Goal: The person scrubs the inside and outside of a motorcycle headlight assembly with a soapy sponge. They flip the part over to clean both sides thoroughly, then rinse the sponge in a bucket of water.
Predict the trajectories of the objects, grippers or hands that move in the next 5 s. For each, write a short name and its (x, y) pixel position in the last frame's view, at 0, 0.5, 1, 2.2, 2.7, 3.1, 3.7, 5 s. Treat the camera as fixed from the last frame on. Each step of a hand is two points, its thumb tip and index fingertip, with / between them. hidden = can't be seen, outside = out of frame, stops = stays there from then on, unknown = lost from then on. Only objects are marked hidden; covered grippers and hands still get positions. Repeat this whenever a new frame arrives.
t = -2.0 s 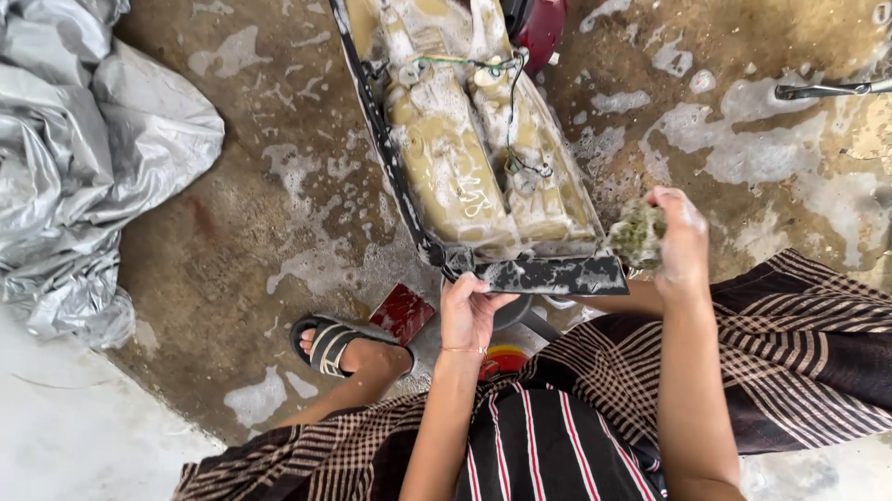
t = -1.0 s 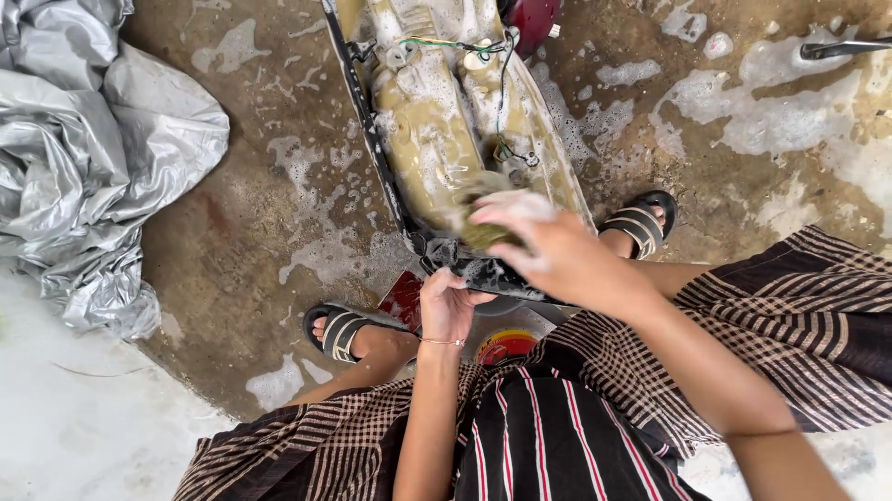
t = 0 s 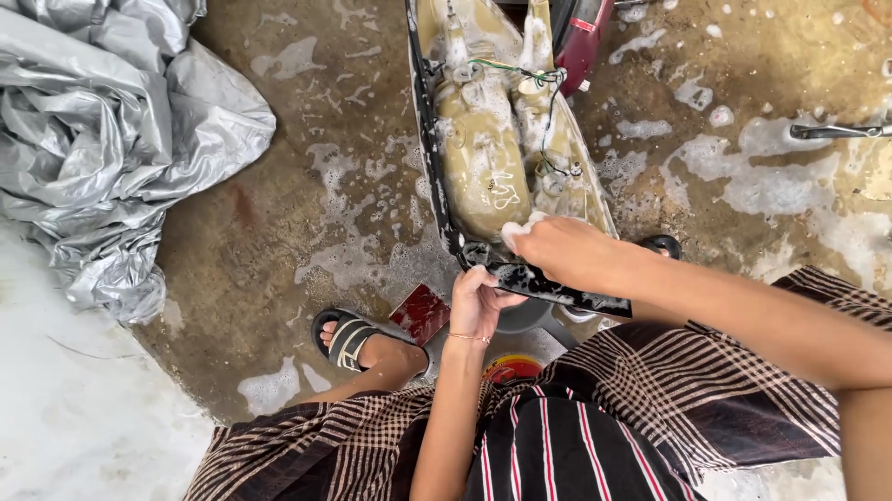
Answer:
red vehicle light assembly with beige back: (505, 150) (505, 139) (504, 132) (501, 136) stops
soapy green sponge: (519, 237) (518, 184) (508, 227) (617, 236) (608, 232) (597, 216) (616, 220) (591, 220)
right hand: (551, 266)/(529, 254) (541, 207)/(513, 206) (529, 237)/(520, 233) (633, 227)/(618, 224) (598, 253)/(591, 252) (572, 259)/(591, 194) (608, 236)/(604, 213) (556, 257)/(584, 187)

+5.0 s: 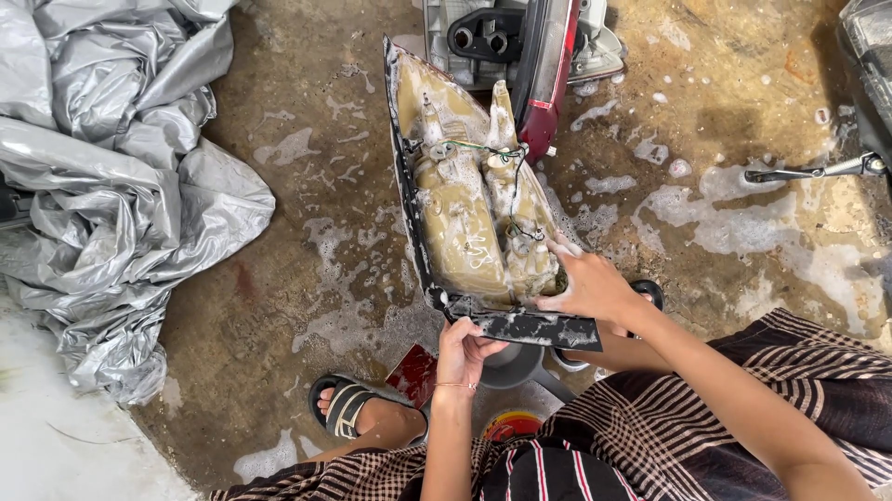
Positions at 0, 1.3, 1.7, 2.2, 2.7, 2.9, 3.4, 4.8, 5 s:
red vehicle light assembly with beige back: (477, 209) (481, 207) (482, 207) (473, 206) (472, 213) (468, 211) (483, 206) (493, 191) (496, 182)
soapy green sponge: (557, 276) (564, 285) (648, 230) (560, 253) (552, 210) (582, 304) (551, 203) (576, 191) (592, 183)
left hand: (479, 334)/(467, 322) (485, 332)/(473, 314) (482, 320)/(482, 334) (461, 314)/(462, 329) (477, 327)/(463, 345) (466, 323)/(454, 344) (480, 316)/(436, 309) (439, 139)/(415, 165) (443, 123)/(422, 149)
right hand: (528, 311)/(548, 246) (534, 311)/(552, 274) (659, 198)/(636, 196) (554, 255)/(549, 230) (548, 213)/(542, 181) (576, 308)/(568, 309) (530, 202)/(538, 193) (544, 193)/(553, 189) (552, 184)/(566, 175)

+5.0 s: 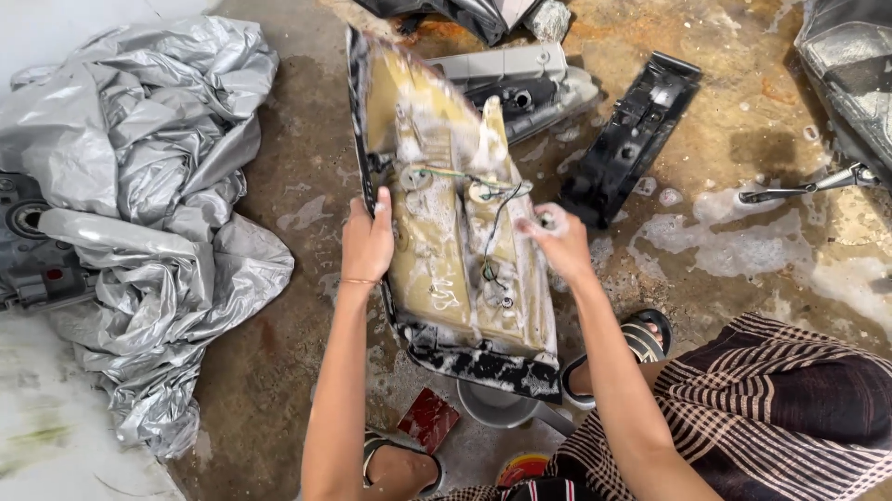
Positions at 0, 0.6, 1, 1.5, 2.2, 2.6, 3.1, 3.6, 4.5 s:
red vehicle light assembly with beige back: (453, 230) (453, 143) (430, 197) (414, 240) (420, 253) (411, 252) (413, 258) (433, 258) (442, 258)
soapy green sponge: (548, 221) (613, 179) (588, 221) (552, 280) (490, 301) (478, 301) (477, 310) (561, 279) (566, 249)
left hand: (387, 187)/(383, 209) (393, 164)/(401, 167) (379, 182)/(389, 176) (317, 223)/(335, 212) (324, 264)/(351, 248) (309, 275)/(344, 255) (301, 293)/(337, 279) (332, 287)/(346, 284) (344, 293)/(357, 282)
right hand: (509, 226)/(526, 217) (586, 167)/(602, 149) (526, 216)/(546, 205) (533, 289)/(535, 284) (471, 294)/(474, 300) (455, 297)/(458, 304) (452, 302)/(454, 317) (558, 271)/(553, 263) (539, 235)/(548, 239)

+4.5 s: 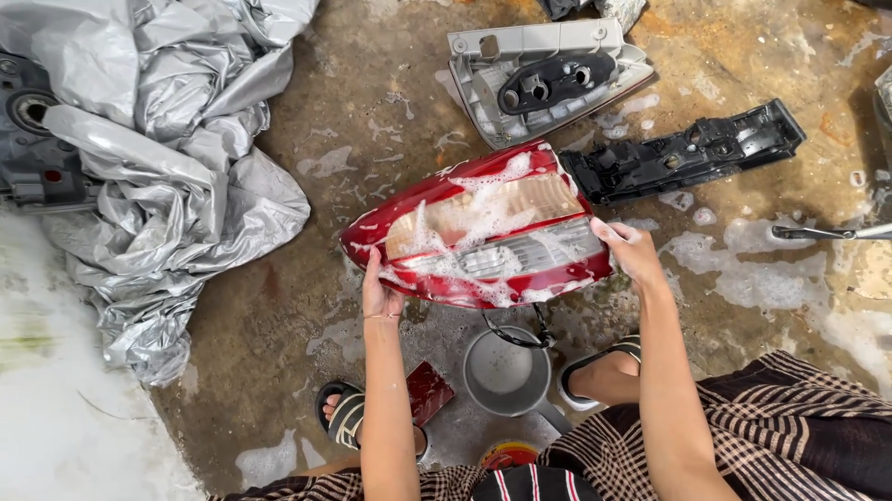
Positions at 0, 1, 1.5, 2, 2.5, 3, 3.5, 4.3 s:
soapy green sponge: (613, 244) (492, 357) (491, 354) (511, 257) (527, 158) (538, 153) (559, 177) (485, 255)
left hand: (371, 247)/(384, 237) (385, 254)/(381, 252) (399, 276)/(394, 278) (409, 288)/(403, 284) (413, 288)/(407, 284) (407, 289)/(404, 288) (398, 278)/(401, 278) (396, 280)/(404, 279)
right hand: (589, 225)/(594, 230) (482, 361)/(487, 363) (483, 367)/(485, 341) (492, 253)/(496, 240) (507, 182)/(533, 152) (462, 187)/(469, 187) (548, 196)/(550, 179) (449, 260)/(447, 254)

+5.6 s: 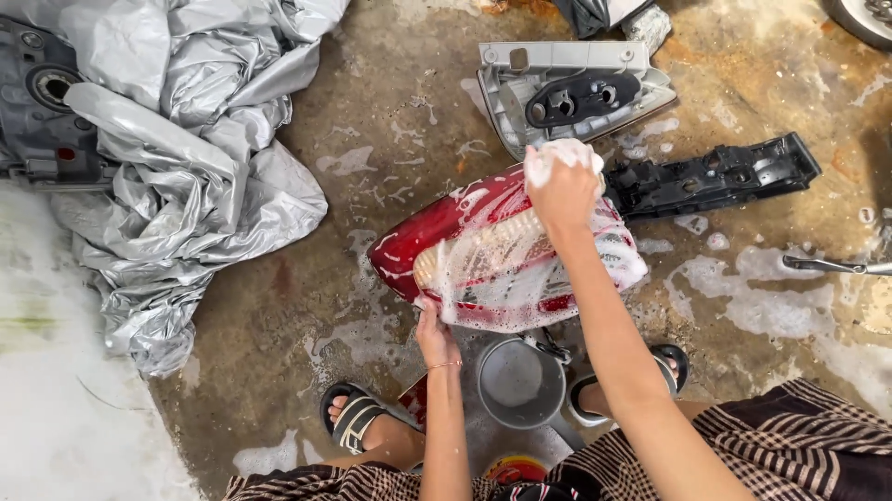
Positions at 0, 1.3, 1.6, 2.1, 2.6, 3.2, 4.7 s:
soapy green sponge: (564, 161) (507, 214) (472, 258) (504, 257) (511, 285) (502, 262) (509, 245)
left hand: (425, 299)/(433, 297) (422, 296)/(430, 300) (416, 290)/(427, 290) (417, 289)/(426, 290) (417, 293)/(429, 293) (420, 293)/(419, 289) (523, 261)/(520, 235)
right hand: (523, 162)/(542, 162) (475, 240)/(480, 214) (465, 288)/(466, 272) (497, 268)/(513, 244) (470, 303)/(475, 286) (456, 265)/(477, 230) (544, 183)/(548, 168)

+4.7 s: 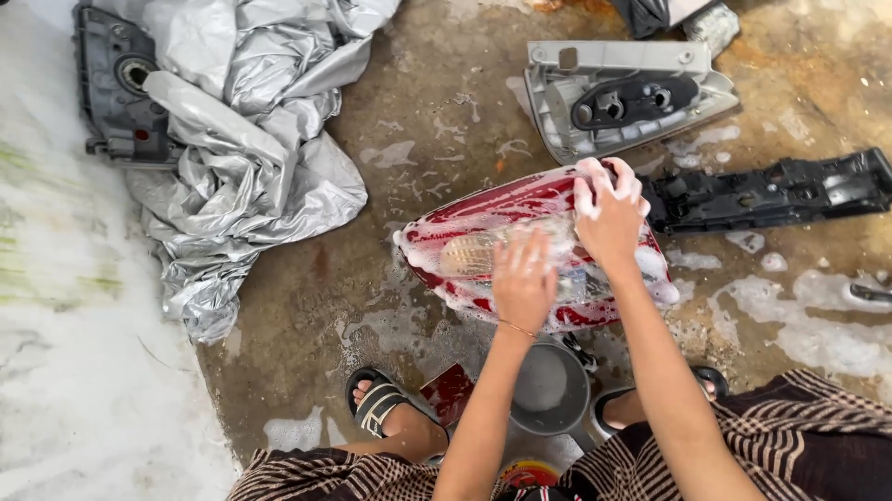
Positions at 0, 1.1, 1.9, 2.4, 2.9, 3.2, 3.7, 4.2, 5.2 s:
soapy green sponge: (537, 244) (508, 279) (530, 260) (508, 204) (429, 223) (495, 198) (406, 231) (412, 238) (478, 262)
left hand: (549, 261)/(549, 235) (525, 296)/(525, 272) (550, 273)/(550, 249) (525, 201)/(517, 189) (439, 208)/(433, 214) (520, 203)/(509, 197) (404, 223)/(397, 220) (429, 238)/(418, 214) (492, 259)/(489, 242)

